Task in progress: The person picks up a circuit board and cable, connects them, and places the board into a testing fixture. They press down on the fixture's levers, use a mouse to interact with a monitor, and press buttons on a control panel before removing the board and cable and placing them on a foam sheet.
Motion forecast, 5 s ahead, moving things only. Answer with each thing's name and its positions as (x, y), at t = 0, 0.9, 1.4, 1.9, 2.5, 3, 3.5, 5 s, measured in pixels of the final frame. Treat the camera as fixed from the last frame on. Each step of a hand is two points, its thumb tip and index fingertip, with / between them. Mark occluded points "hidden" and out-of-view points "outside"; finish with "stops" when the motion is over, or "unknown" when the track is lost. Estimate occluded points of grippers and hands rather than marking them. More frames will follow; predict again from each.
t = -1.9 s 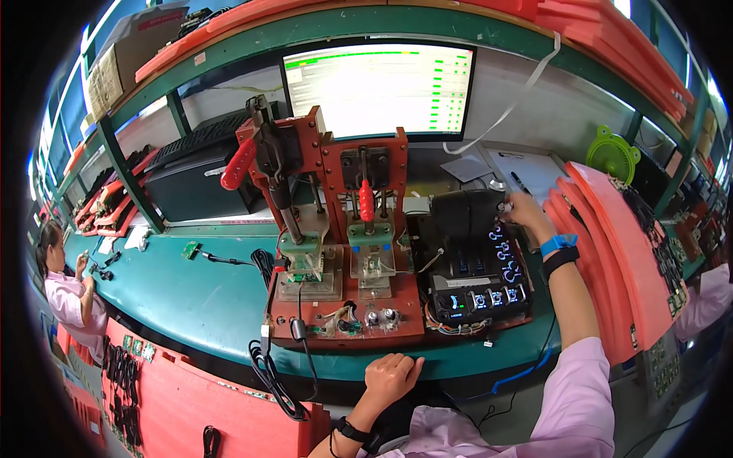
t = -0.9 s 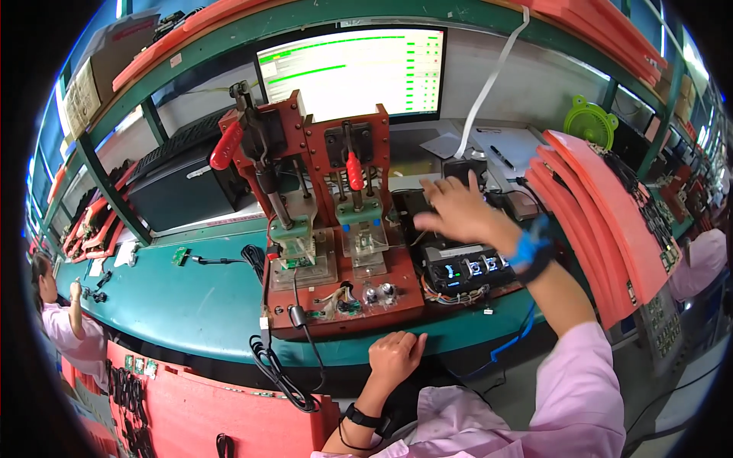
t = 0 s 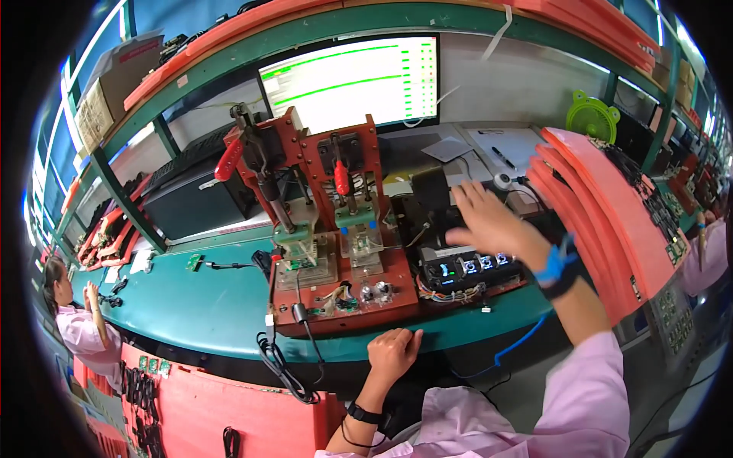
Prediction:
black throttle handle: (467, 215) (451, 184) stops
right hand: (450, 234)/(455, 187) (398, 180)/(416, 177) (396, 178)/(414, 175) (398, 179)/(410, 169) (402, 178)/(411, 168) (399, 183)/(409, 172) (400, 184)/(409, 171) (557, 255)/(560, 241)

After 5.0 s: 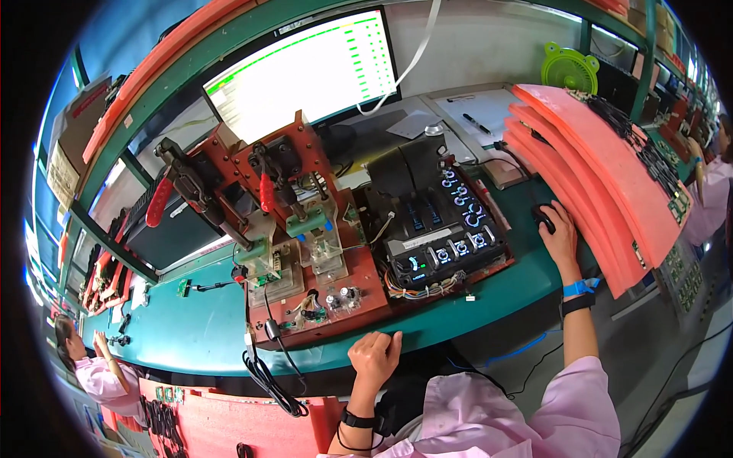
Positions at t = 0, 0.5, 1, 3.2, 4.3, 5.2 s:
right hand: (544, 224)/(545, 208) (546, 223)/(546, 208) (546, 224)/(547, 208) (543, 224)/(542, 207) (543, 222)/(543, 205) (524, 270)/(524, 268)

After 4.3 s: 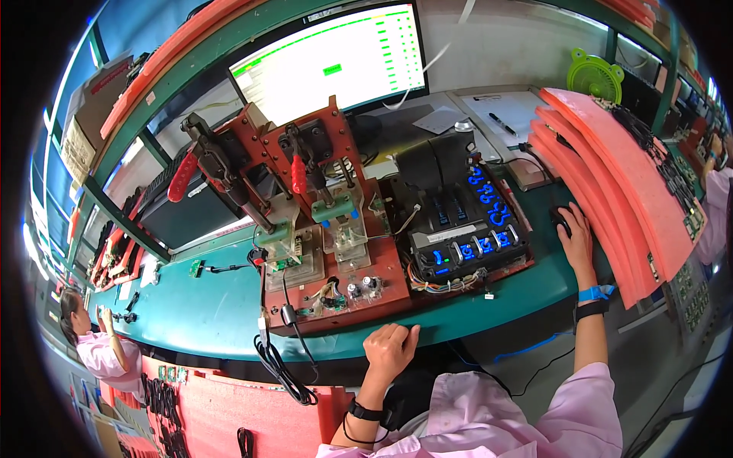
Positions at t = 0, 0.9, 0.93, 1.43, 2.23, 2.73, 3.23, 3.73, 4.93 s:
green circuit board with coiled black USB cable: (287, 315) (287, 315) (287, 315) (293, 313) (305, 316) (306, 274) (309, 340) outside outside
left hand: (416, 326)/(403, 342) (339, 358)/(320, 363) (309, 358)/(290, 364) (295, 354)/(275, 362) (180, 72)/(184, 82) (295, 259)/(291, 222) (264, 301)/(256, 271) unknown
right hand: (562, 226)/(563, 210) (542, 272)/(542, 270) (528, 288)/(528, 288) (322, 373)/(314, 359) (371, 373)/(346, 348) (355, 329)/(336, 291) (383, 372)/(366, 348) (347, 442)/(334, 432) (225, 407)/(207, 403)

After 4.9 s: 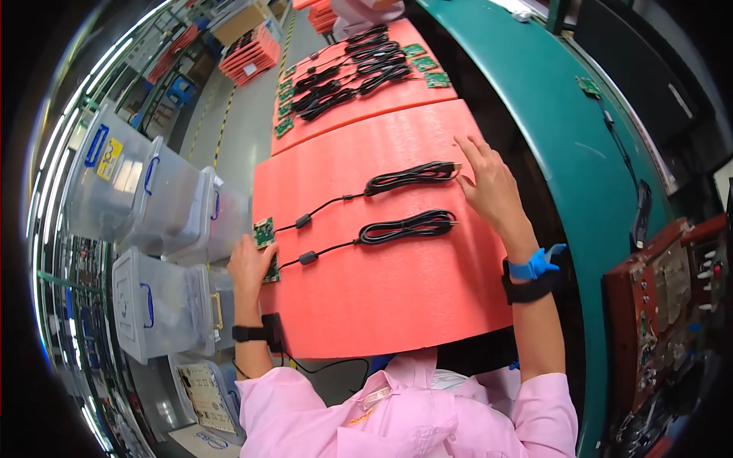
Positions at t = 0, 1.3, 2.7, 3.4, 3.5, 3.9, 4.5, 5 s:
green circuit board with coiled black USB cable: hidden hidden (554, 419) (635, 329) (639, 320) (635, 312) (617, 298) (624, 298)
left hand: (273, 245)/(250, 246) (574, 429)/(577, 418) (558, 397)/(595, 361) (655, 278)/(674, 259) (663, 270)/(680, 253) (660, 274)/(670, 270) unknown

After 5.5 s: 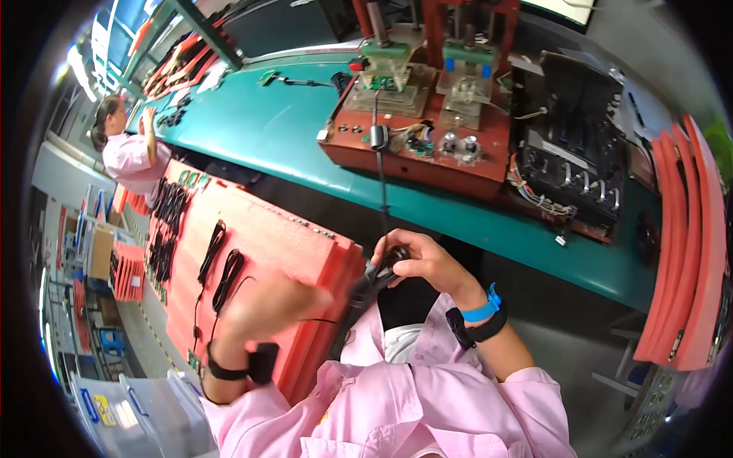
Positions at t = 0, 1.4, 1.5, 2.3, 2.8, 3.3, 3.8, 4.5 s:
green circuit board with coiled black USB cable: (379, 139) (384, 142) (382, 143) (390, 138) (395, 133) (289, 160) stops
left hand: (314, 303)/(303, 305) (329, 240)/(329, 247) (329, 229)/(323, 229) (324, 164)/(311, 173) (347, 126)/(336, 125) (348, 123)/(347, 119) (342, 126)/(338, 125) (326, 126)/(324, 127)
right hand: (393, 274)/(378, 254) (351, 282)/(343, 252) (340, 278)/(337, 246) (382, 269)/(385, 255) (429, 258)/(437, 242) (394, 193)/(401, 187) (350, 134)/(356, 131) (343, 141)/(351, 130)

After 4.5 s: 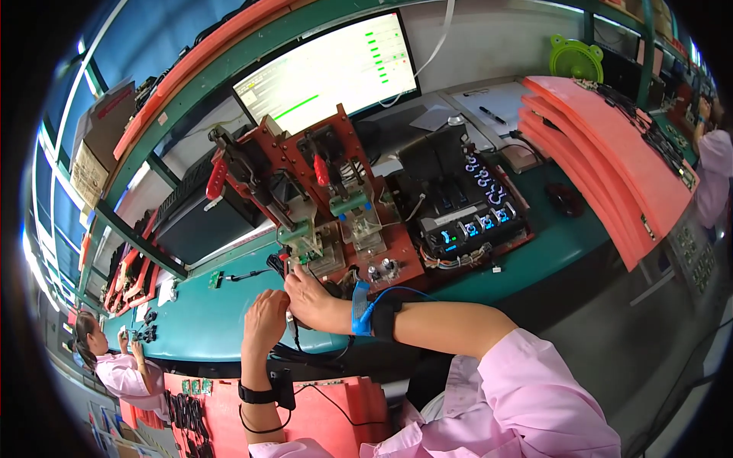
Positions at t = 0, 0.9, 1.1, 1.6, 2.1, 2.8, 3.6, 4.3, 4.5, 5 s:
left hand: (286, 304)/(284, 305) (307, 322)/(301, 294) (329, 311)/(324, 279) (317, 319)/(324, 298) (361, 301)/(359, 286) (353, 294)/(346, 289) (326, 314)/(325, 288) (353, 306)/(339, 272) (392, 304)/(377, 268) (386, 304)/(361, 265)
right hand: (303, 308)/(304, 296) (324, 327)/(316, 309) (359, 340)/(350, 315) (355, 326)/(338, 290) (397, 325)/(386, 304) (432, 312)/(431, 310) (389, 325)/(371, 293) (391, 325)/(371, 295) (417, 320)/(407, 307) (434, 308)/(429, 304)

